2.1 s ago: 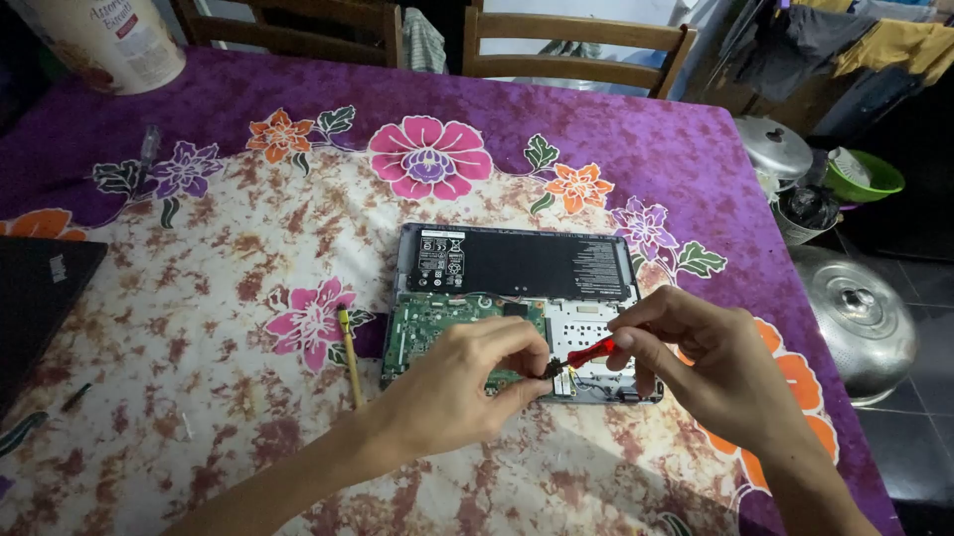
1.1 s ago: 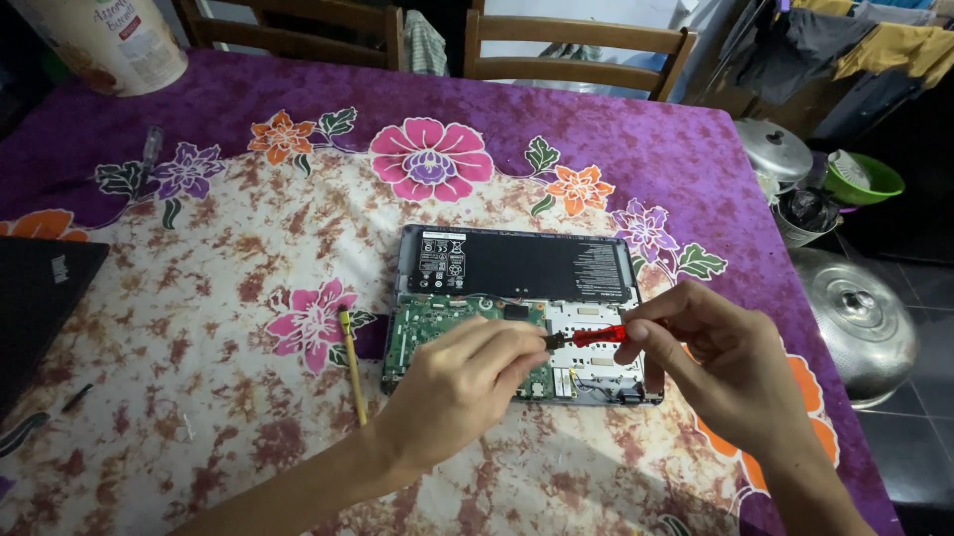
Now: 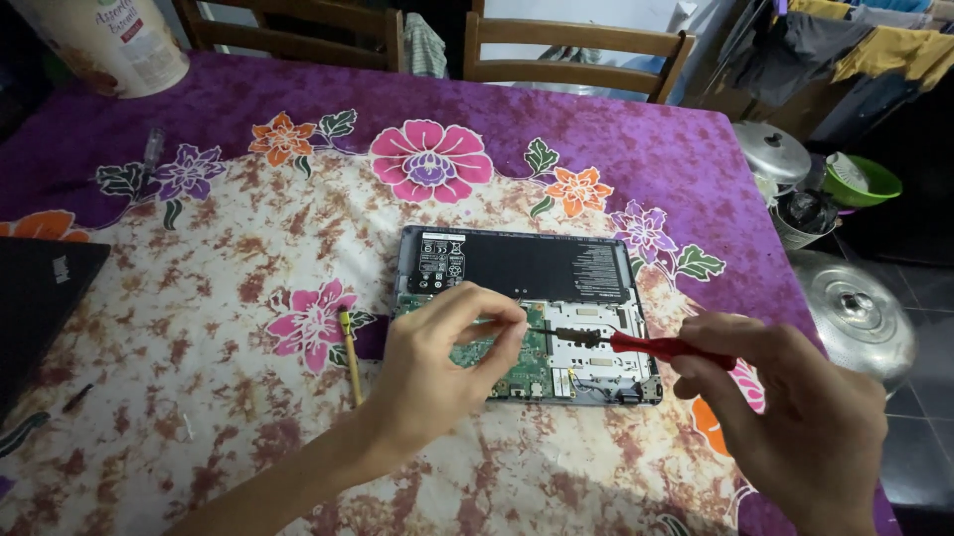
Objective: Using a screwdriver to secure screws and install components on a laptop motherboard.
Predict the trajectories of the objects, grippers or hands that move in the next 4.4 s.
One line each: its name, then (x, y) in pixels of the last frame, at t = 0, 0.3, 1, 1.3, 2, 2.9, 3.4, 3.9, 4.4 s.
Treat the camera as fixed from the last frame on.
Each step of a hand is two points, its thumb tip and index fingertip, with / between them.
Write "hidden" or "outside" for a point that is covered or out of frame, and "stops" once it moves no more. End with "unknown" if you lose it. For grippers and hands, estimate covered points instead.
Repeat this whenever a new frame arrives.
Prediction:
red-handled screwdriver: (629, 344) (619, 340) (617, 342) (613, 349) (607, 310) (564, 277) (559, 278) (553, 284) (552, 282)
left hand: (521, 328)/(520, 322) (524, 336)/(523, 325) (521, 334)/(524, 318) (522, 335)/(526, 323) (531, 333)/(534, 304) (550, 380)/(536, 325) stops
right hand: (671, 369)/(696, 341) (659, 365)/(678, 338) (656, 366)/(672, 341) (650, 380)/(665, 360) (623, 321)/(621, 306) (562, 274)/(564, 271) (559, 277)/(562, 274) (554, 272)/(570, 277) (537, 278)/(566, 282)

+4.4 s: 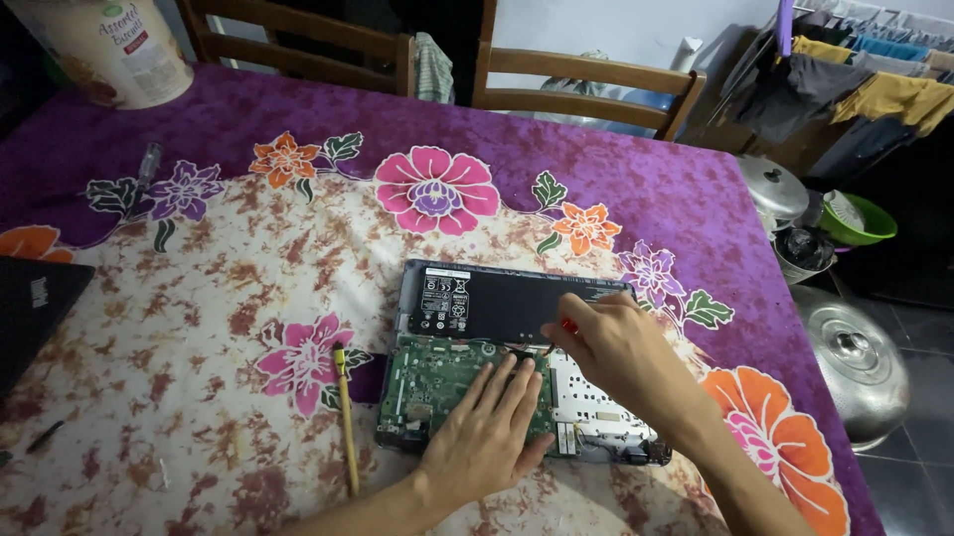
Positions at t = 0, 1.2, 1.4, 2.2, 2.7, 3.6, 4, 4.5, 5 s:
left hand: (556, 440)/(539, 374) (553, 436)/(537, 377) (554, 435)/(537, 378) (569, 460)/(555, 381) (568, 458)/(554, 382) (567, 458)/(555, 381) (568, 459)/(555, 382) (530, 366)/(531, 354) (538, 355)/(546, 329)
right hand: (544, 330)/(575, 336) (565, 340)/(560, 345) (572, 340)/(558, 345) (563, 340)/(565, 344) (564, 339)/(562, 343) (562, 339)/(566, 345) (563, 333)/(564, 343) (564, 334)/(572, 340) (561, 327)/(582, 331)

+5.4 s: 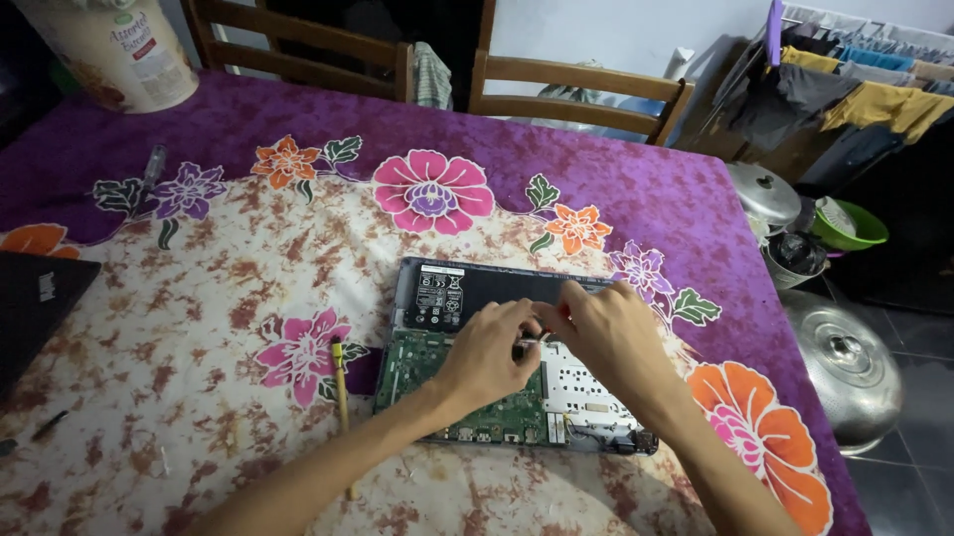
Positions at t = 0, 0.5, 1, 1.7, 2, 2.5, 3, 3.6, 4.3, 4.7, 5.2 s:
left hand: (535, 344)/(536, 337) (550, 330)/(551, 330) (544, 338)/(551, 334) (539, 337)/(548, 338) (542, 335)/(551, 334) (544, 336)/(552, 331) (545, 340)/(559, 323) (545, 338)/(553, 335) (549, 333)/(556, 332) stops
right hand: (541, 311)/(568, 320) (544, 329)/(541, 307) (562, 320)/(564, 310) (558, 316)/(562, 317) (556, 322)/(562, 312) (552, 308)/(568, 309) (559, 316)/(566, 311) (555, 315)/(547, 316) (554, 317)/(549, 305) (558, 321)/(557, 308) (573, 319)/(566, 307)

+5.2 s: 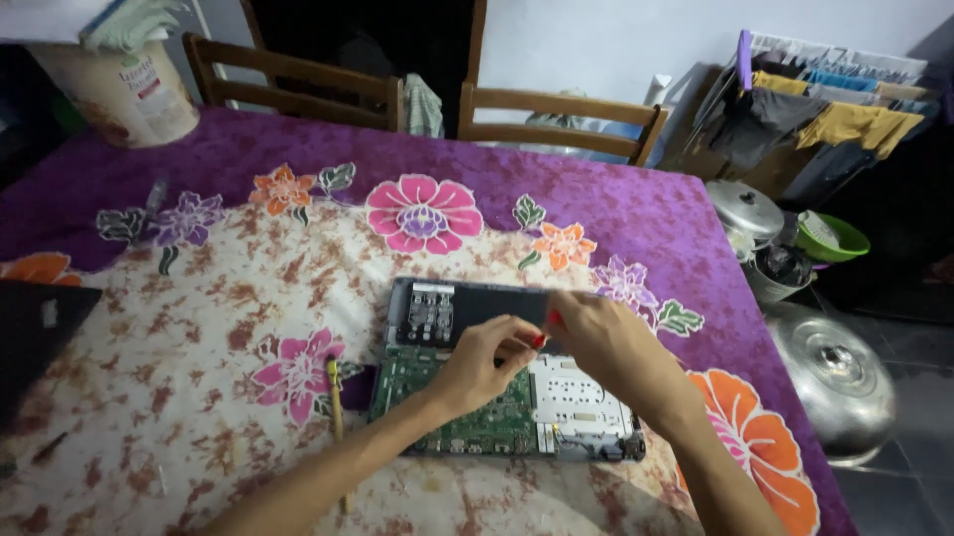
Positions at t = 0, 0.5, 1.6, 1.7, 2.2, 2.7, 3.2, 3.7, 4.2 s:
right hand: (557, 330)/(550, 319) (551, 334)/(545, 324) (552, 336)/(540, 332) (551, 344)/(544, 332) (541, 340)/(548, 327) (534, 343)/(536, 331) (542, 339)/(543, 330) (533, 348)/(529, 329) (541, 338)/(541, 325)

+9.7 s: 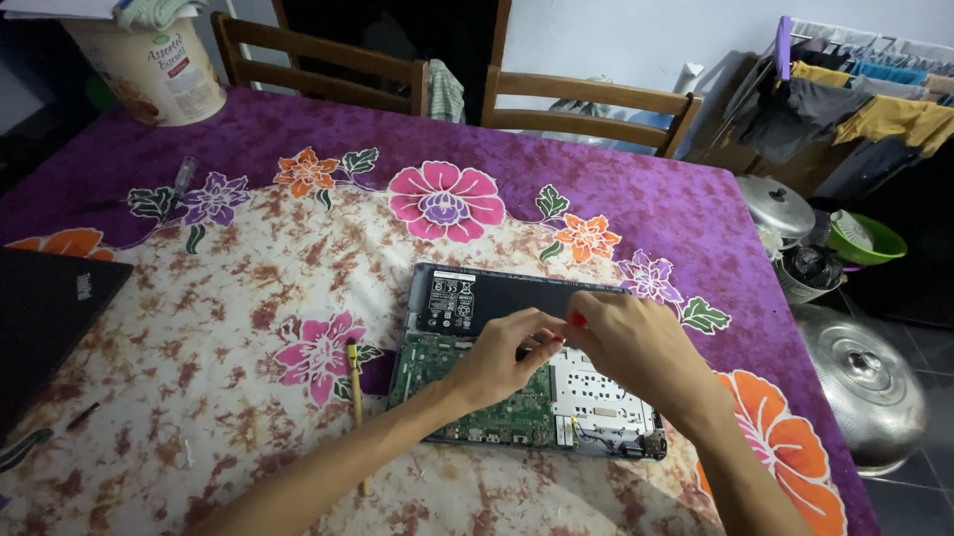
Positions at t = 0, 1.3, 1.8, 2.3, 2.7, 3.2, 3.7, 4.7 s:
red-handled screwdriver: (563, 332) (564, 332) (565, 332) (562, 329) (562, 329) (569, 332) (569, 327) (585, 314)
left hand: (562, 342)/(572, 331) (561, 340)/(569, 333) (558, 342)/(571, 335) (557, 338)/(572, 328) (556, 337)/(573, 328) (558, 338)/(572, 330) (559, 339)/(573, 332) (544, 322)/(563, 318)
right hand: (571, 331)/(576, 325) (569, 332)/(571, 326) (567, 337)/(572, 327) (572, 330)/(566, 324) (576, 334)/(569, 323) (576, 337)/(580, 327) (572, 340)/(580, 326) (596, 321)/(587, 311)

